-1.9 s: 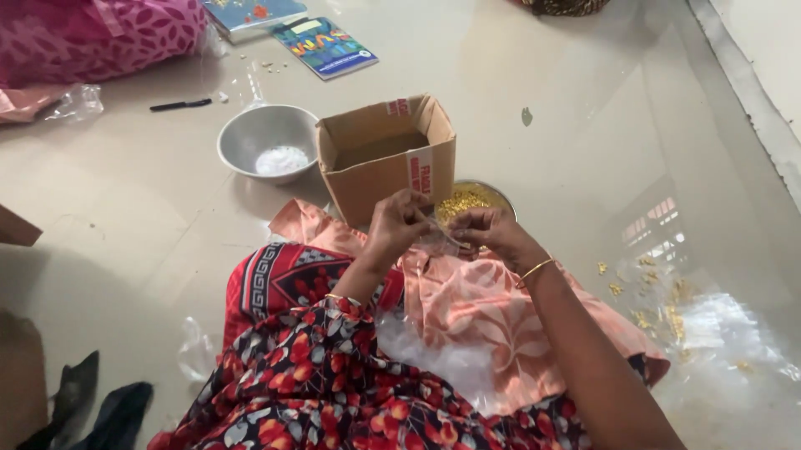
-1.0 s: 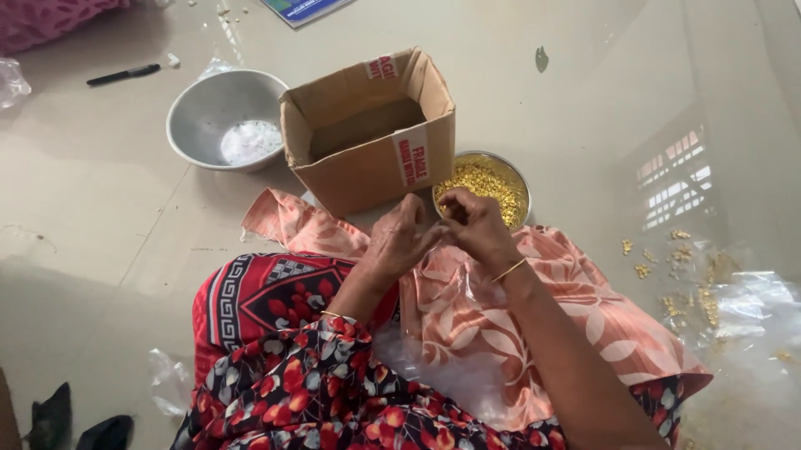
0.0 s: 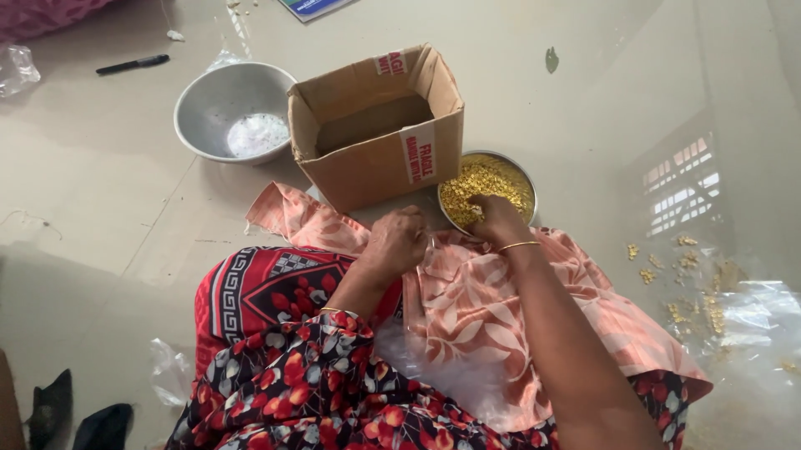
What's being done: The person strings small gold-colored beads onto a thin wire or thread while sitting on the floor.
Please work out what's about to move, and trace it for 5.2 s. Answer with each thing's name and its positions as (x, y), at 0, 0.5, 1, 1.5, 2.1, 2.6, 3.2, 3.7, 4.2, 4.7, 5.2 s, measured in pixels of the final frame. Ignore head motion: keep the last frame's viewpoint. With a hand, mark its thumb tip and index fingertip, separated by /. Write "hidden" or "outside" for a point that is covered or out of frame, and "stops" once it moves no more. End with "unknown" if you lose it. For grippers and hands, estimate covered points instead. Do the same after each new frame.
small clear plastic bag: (428, 244) (425, 240) (421, 242) (421, 239) (427, 233) (445, 248) outside hidden hidden hidden hidden
small clear plastic bag: hidden hidden hidden hidden hidden hidden hidden hidden (506, 251) (454, 233) (422, 215)
pinch of gold beads: hidden (480, 209) (481, 211) (444, 214) (429, 224) (446, 257) hidden hidden hidden hidden hidden
left hand: (422, 233)/(421, 232) (419, 229)/(423, 226) (412, 230)/(420, 229) (417, 233)/(416, 228) (416, 224)/(416, 219) (442, 227)/(437, 220) (411, 230)/(407, 231) (400, 235)/(400, 238) (410, 247)/(401, 244) (433, 233)/(434, 230) (420, 219)/(420, 221)
right hand: (473, 231)/(469, 202) (482, 205)/(476, 201) (486, 200)/(480, 201) (456, 209)/(441, 202) (429, 218)/(428, 208) (467, 248)/(467, 247) outside outside (518, 260)/(515, 248) (473, 230)/(474, 205) (445, 225)/(440, 217)

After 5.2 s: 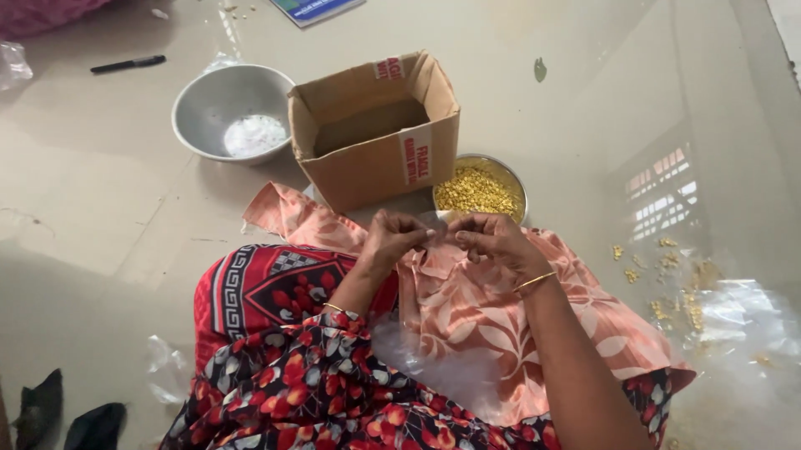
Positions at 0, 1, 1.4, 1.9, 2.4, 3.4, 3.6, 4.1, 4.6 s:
small clear plastic bag: (434, 228) (443, 230) (442, 239) (446, 237) (430, 248) stops
pinch of gold beads: hidden hidden hidden hidden hidden (477, 220) (461, 220) (433, 232) (424, 242)
left hand: (432, 232)/(431, 234) (440, 241)/(445, 240) (445, 248)/(444, 241) (437, 239)/(441, 235) (426, 237)/(426, 237) (419, 239)/(420, 239) (421, 243)/(418, 241) stops
right hand: (458, 238)/(452, 230) (452, 231)/(447, 222) (443, 237)/(444, 234) (451, 235)/(448, 221) (477, 231)/(482, 218) (482, 209)/(478, 207) (470, 212)/(460, 205) (436, 228)/(430, 218) (428, 234)/(432, 221)

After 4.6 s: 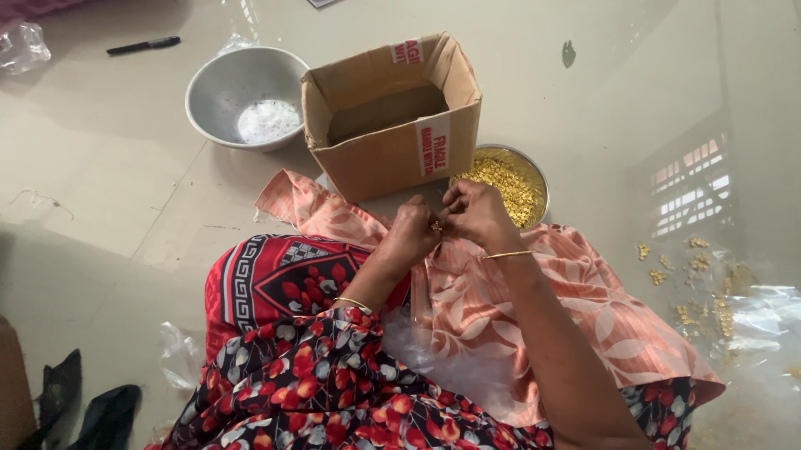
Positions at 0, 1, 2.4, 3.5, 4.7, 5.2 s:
small clear plastic bag: (439, 233) (441, 221) outside hidden hidden hidden
small clear plastic bag: hidden hidden hidden (526, 354) (476, 237) (467, 232)
pinch of gold beads: (437, 228) hidden outside hidden hidden hidden
left hand: (437, 229)/(434, 222) (441, 214)/(448, 200) (390, 204)/(374, 193) (507, 393)/(516, 386) (461, 213)/(456, 198) (452, 208)/(452, 205)
right hand: (440, 219)/(445, 206) (452, 211)/(451, 206) outside (526, 357)/(519, 378) (505, 220)/(493, 213) (501, 200)/(499, 209)

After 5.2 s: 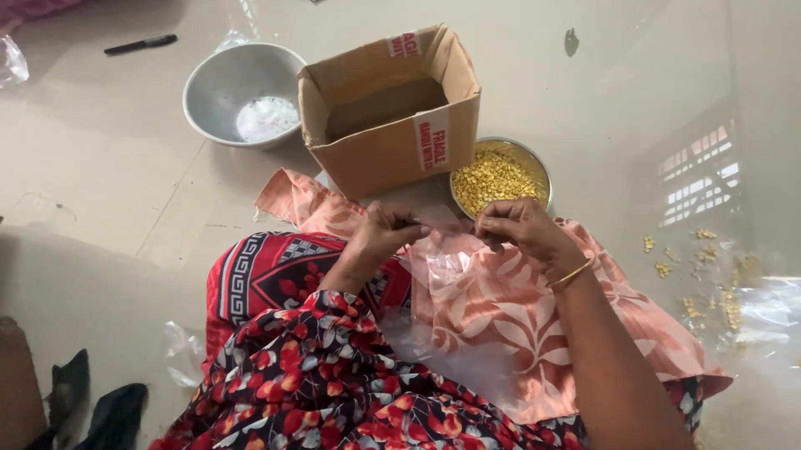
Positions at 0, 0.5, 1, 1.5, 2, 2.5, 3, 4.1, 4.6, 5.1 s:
small clear plastic bag: (444, 256) (442, 276) (442, 252) (450, 245) (442, 253) (444, 251) (430, 239) (430, 237) (426, 235) (434, 231)
pinch of gold beads: hidden hidden hidden hidden hidden hidden hidden (463, 213) (432, 226) (439, 236)
left hand: (429, 232)/(429, 228) (436, 253)/(426, 254) (444, 266)/(419, 264) (454, 258)/(431, 246) (442, 255)/(441, 239) (432, 256)/(447, 245) (425, 228)/(433, 225) (422, 231)/(421, 225) (425, 229)/(423, 224) (426, 218)/(428, 216)
right hand: (480, 224)/(478, 233) (449, 252)/(443, 243) (460, 235)/(453, 238) (459, 234)/(459, 229) (442, 235)/(450, 223) (441, 237)/(452, 227) (479, 222)/(482, 198) (479, 209)/(462, 198) (434, 221)/(431, 214) (464, 202)/(459, 195)

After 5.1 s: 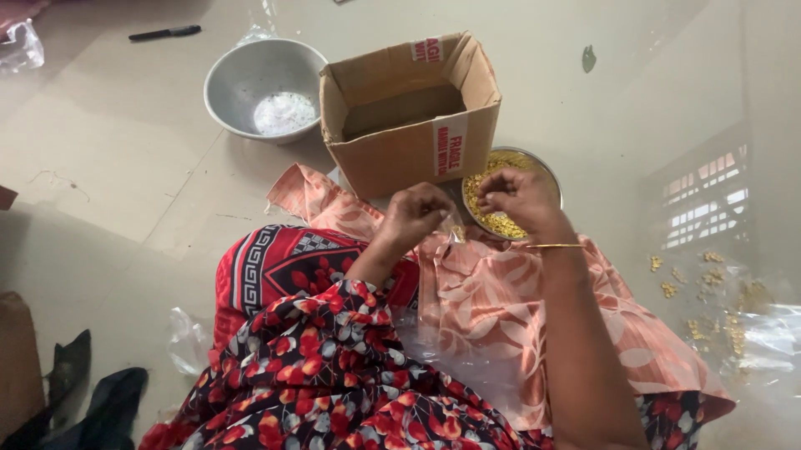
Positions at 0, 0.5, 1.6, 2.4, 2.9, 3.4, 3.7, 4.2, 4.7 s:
small clear plastic bag: (453, 228) (470, 239) (513, 300) (524, 301) (484, 281) (490, 283) (532, 306) (522, 301) (517, 291)
pinch of gold beads: (458, 233) (480, 244) (517, 309) (533, 309) (486, 286) (489, 289) (531, 321) (528, 311) (525, 301)
left hand: (446, 214)/(447, 212) (458, 229)/(468, 224) (492, 288)/(497, 283) (497, 300)/(501, 287) (463, 260)/(464, 263) (483, 281)/(481, 264) (510, 317)/(508, 307) (503, 303)/(507, 299) (498, 301)/(498, 293)
right hand: (484, 200)/(479, 193) (485, 233)/(480, 232) (520, 317)/(501, 317) (525, 306)/(518, 323) (538, 311)/(536, 330) (532, 312)/(531, 329) (535, 307)/(532, 324) (531, 307)/(531, 326) (538, 313)/(538, 333)

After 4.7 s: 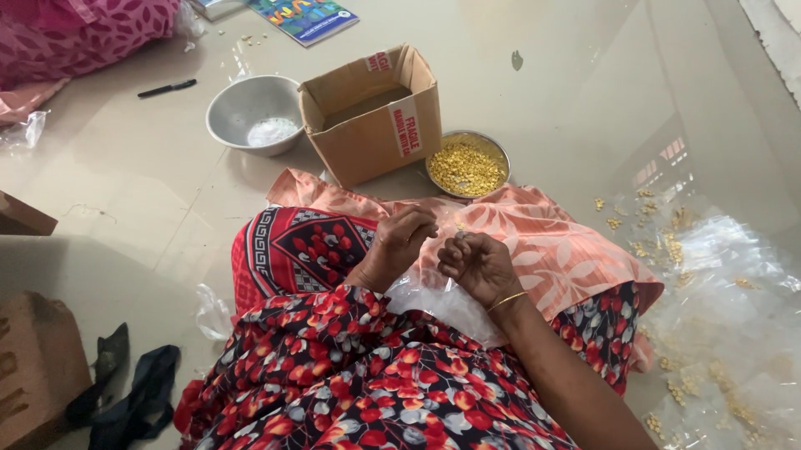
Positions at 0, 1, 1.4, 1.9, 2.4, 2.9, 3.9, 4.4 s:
small clear plastic bag: (446, 217) (387, 179) (371, 176) (382, 188) (387, 203) (400, 176) (403, 172) (404, 193)
pinch of gold beads: (453, 224) (395, 188) (377, 186) (387, 202) (396, 195) (404, 188) hidden hidden
left hand: (434, 228)/(431, 220) (388, 190)/(383, 198) (369, 183)/(366, 183) (367, 193)/(369, 192) (386, 208)/(384, 208) (386, 177)/(392, 180) (393, 184)/(400, 179) (400, 194)/(404, 187)
right hand: (468, 237)/(470, 252) (447, 220)/(442, 227) (405, 252)/(405, 244) (416, 241)/(416, 237) (419, 259)/(422, 254) (427, 267)/(422, 265) (435, 253)/(436, 256) (431, 216)/(423, 222)

